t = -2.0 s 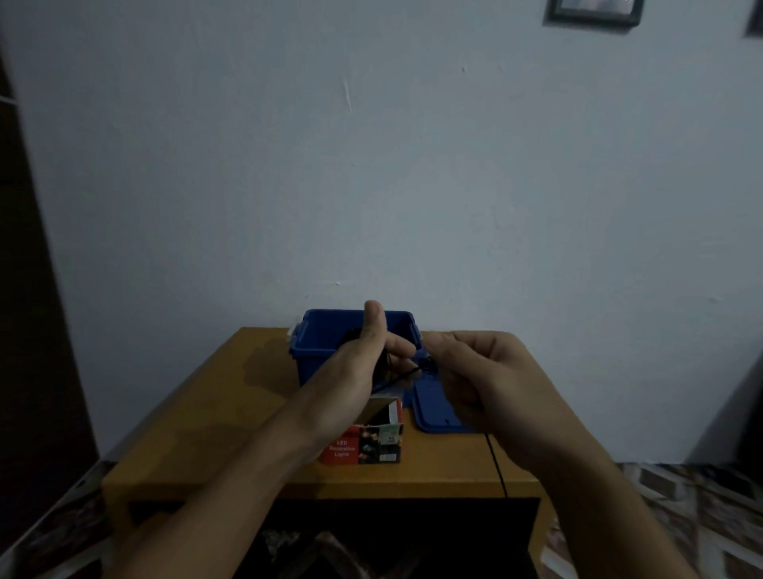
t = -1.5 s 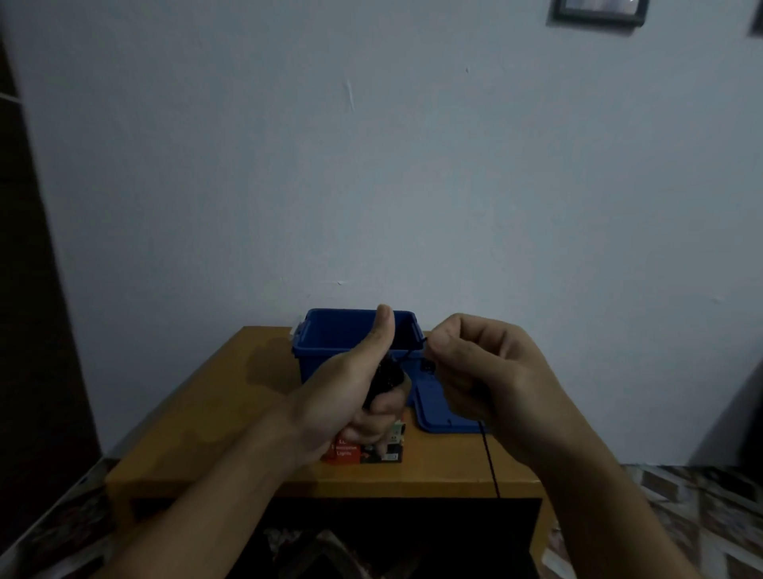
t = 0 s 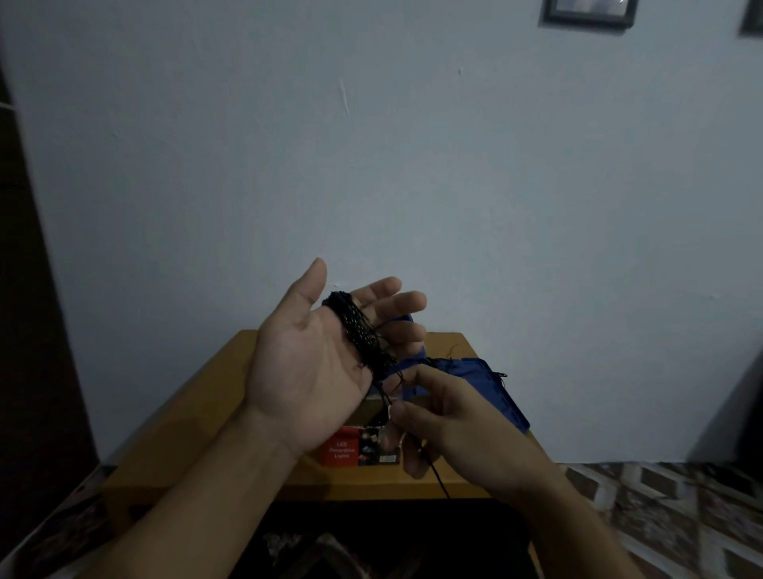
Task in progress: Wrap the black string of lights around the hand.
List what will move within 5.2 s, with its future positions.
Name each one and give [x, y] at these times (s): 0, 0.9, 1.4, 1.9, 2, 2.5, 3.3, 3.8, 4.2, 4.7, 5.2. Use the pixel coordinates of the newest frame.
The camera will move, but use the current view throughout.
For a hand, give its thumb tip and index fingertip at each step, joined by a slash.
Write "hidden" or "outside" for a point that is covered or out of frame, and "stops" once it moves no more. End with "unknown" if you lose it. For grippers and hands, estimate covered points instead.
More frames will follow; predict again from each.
long black string of lights: [361, 335] [371, 348] [386, 379] [380, 384] [378, 386] [367, 358] [356, 338] [352, 339] [374, 354] [384, 373] [387, 383]
left hand: [326, 262]/[404, 286] [323, 279]/[395, 300] [372, 300]/[446, 409] [386, 300]/[367, 406] [386, 300]/[367, 400] [356, 278]/[398, 360] [369, 301]/[393, 277] [346, 285]/[379, 282] [348, 284]/[406, 311] [359, 302]/[433, 353] [394, 308]/[403, 420]
right hand: [392, 401]/[386, 398] [431, 347]/[458, 387] [430, 332]/[437, 353] [414, 329]/[421, 356] [411, 335]/[415, 360] [392, 383]/[380, 396] [389, 403]/[378, 421] [395, 391]/[395, 419] [412, 354]/[435, 395] [433, 320]/[446, 359] [428, 320]/[427, 350]

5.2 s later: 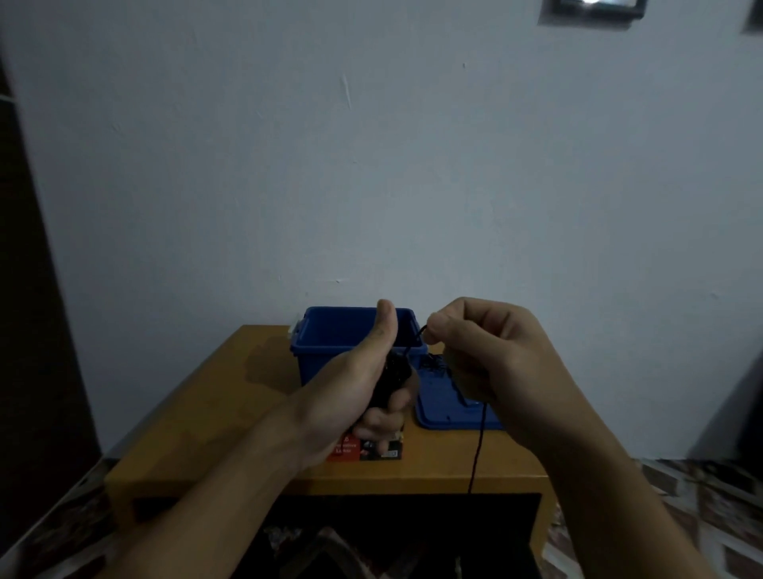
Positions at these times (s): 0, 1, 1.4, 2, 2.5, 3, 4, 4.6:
long black string of lights: [391, 378] [376, 338] [367, 333] [350, 326] [369, 340] [376, 365] [377, 374] [352, 346]
left hand: [398, 303]/[406, 415] [344, 259]/[432, 292] [330, 257]/[415, 281] [305, 263]/[364, 273] [336, 271]/[376, 287] [367, 296]/[420, 334] [395, 303]/[359, 397] [355, 275]/[331, 379]
right hand: [433, 315]/[431, 345] [403, 384]/[392, 384] [390, 403]/[389, 404] [396, 385]/[398, 410] [410, 360]/[429, 390] [427, 332]/[449, 366] [414, 337]/[408, 362] [408, 354]/[406, 368]

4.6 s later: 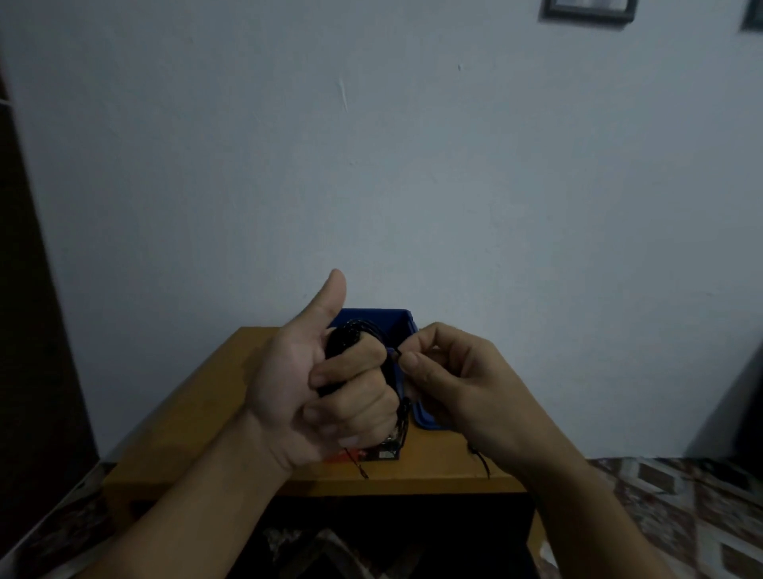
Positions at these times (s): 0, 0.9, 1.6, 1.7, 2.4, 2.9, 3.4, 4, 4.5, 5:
long black string of lights: [348, 346] [344, 334] [354, 330] [354, 326] [368, 327] [397, 363] [370, 340] [365, 344] [362, 343] [367, 358]
left hand: [351, 277]/[327, 379] [329, 269]/[361, 329] [323, 268]/[390, 284] [327, 268]/[390, 282] [386, 350]/[412, 333] [420, 398]/[414, 411] [384, 362]/[390, 365] [381, 358]/[387, 360] [380, 357]/[386, 360] [376, 370]/[381, 384]
right hand: [404, 354]/[402, 368] [402, 380]/[396, 394] [394, 406]/[374, 415] [393, 410]/[377, 427] [409, 366]/[425, 411] [409, 364]/[422, 398] [419, 349]/[380, 367] [386, 364]/[346, 390] [388, 369]/[351, 381] [398, 364]/[379, 386]

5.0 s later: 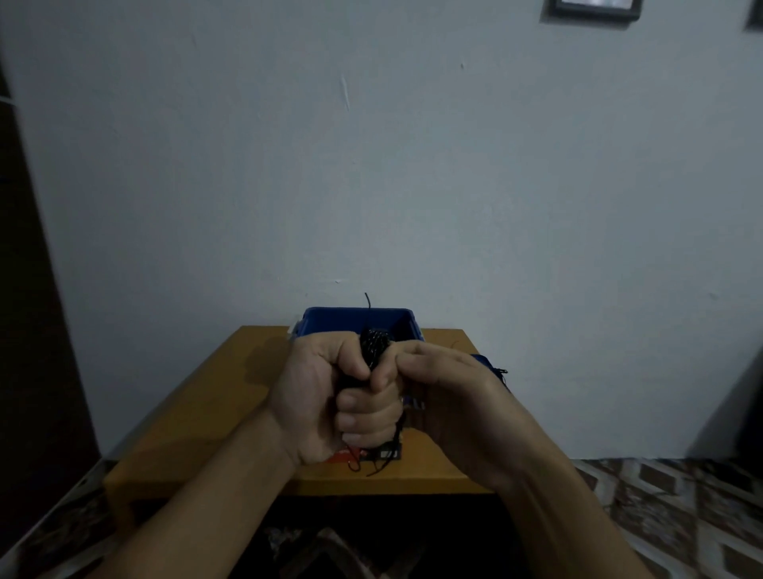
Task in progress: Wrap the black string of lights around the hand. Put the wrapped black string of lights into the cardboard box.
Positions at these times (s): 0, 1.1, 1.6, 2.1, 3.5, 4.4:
long black string of lights: [371, 358] [360, 392] [369, 388] [370, 395] [388, 395] [379, 359]
left hand: [380, 371]/[385, 384] [360, 381]/[364, 403] [373, 371]/[383, 393] [372, 372]/[380, 384] [385, 366]/[394, 384] [374, 336]/[372, 353]
right hand: [402, 365]/[383, 386] [384, 379]/[388, 391] [392, 367]/[381, 373] [393, 370]/[384, 389] [405, 396]/[410, 393] [399, 358]/[404, 356]

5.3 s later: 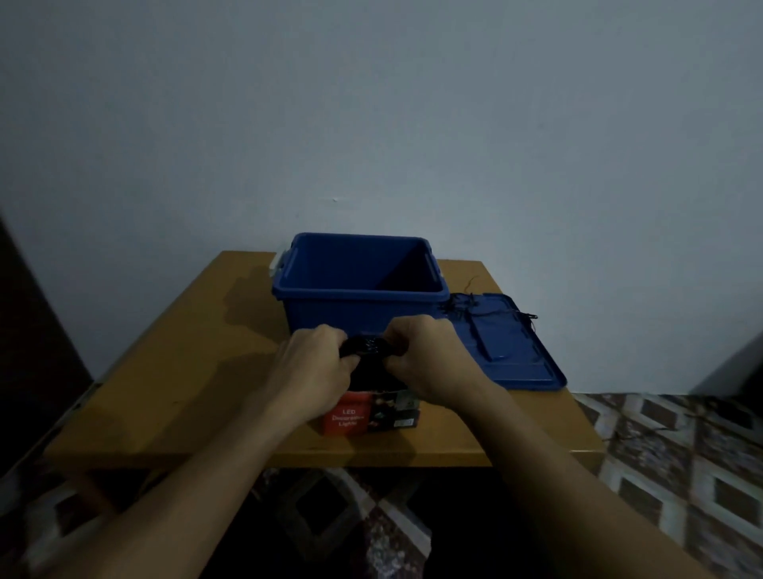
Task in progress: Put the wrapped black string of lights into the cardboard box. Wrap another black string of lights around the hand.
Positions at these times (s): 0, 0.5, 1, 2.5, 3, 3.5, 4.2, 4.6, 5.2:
long black string of lights: [368, 358] [355, 374] [346, 375] [368, 378] stops
knotted black string of lights: [470, 307] [470, 307] [470, 307] [478, 308] [485, 307] [504, 288] [533, 352] [552, 409] [537, 391]
left hand: [357, 349]/[354, 358] [344, 345]/[322, 357] [334, 367]/[332, 362] [467, 304]/[459, 298] [457, 307]/[453, 305] [513, 263]/[505, 267] [531, 296]/[541, 306] [558, 324]/[565, 331] [516, 282]/[555, 281]
right hand: [393, 355]/[393, 354] [378, 356]/[377, 352] [359, 363]/[357, 370] [502, 315]/[497, 303] [509, 306]/[505, 315] [553, 301]/[543, 303] [578, 338]/[574, 328] [605, 353]/[607, 378] [609, 404]/[568, 364]

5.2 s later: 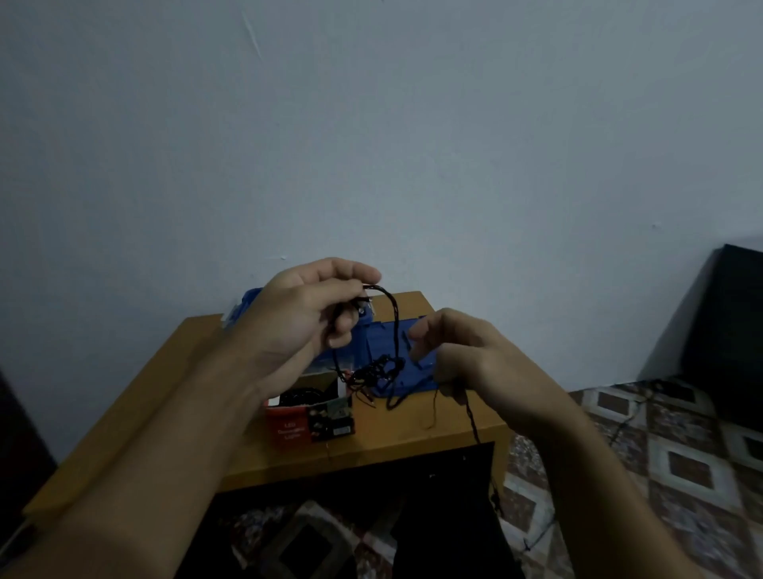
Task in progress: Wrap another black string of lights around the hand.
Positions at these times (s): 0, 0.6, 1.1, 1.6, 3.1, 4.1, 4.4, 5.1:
knotted black string of lights: [381, 358] [372, 340] [365, 298] [355, 286] [353, 315] [339, 330] [343, 314] [361, 307]
left hand: [358, 290]/[380, 286] [354, 274]/[378, 271] [337, 308]/[352, 327] [347, 314]/[349, 331] [330, 316]/[352, 311] [338, 305]/[336, 361] [351, 294]/[315, 363] [354, 365]/[371, 360]
right hand: [430, 359]/[414, 341] [388, 304]/[370, 325] [404, 282]/[389, 281] [401, 259]/[390, 279] [367, 316]/[372, 326] [371, 302]/[367, 311] [380, 255]/[377, 272] [392, 237]/[389, 251]

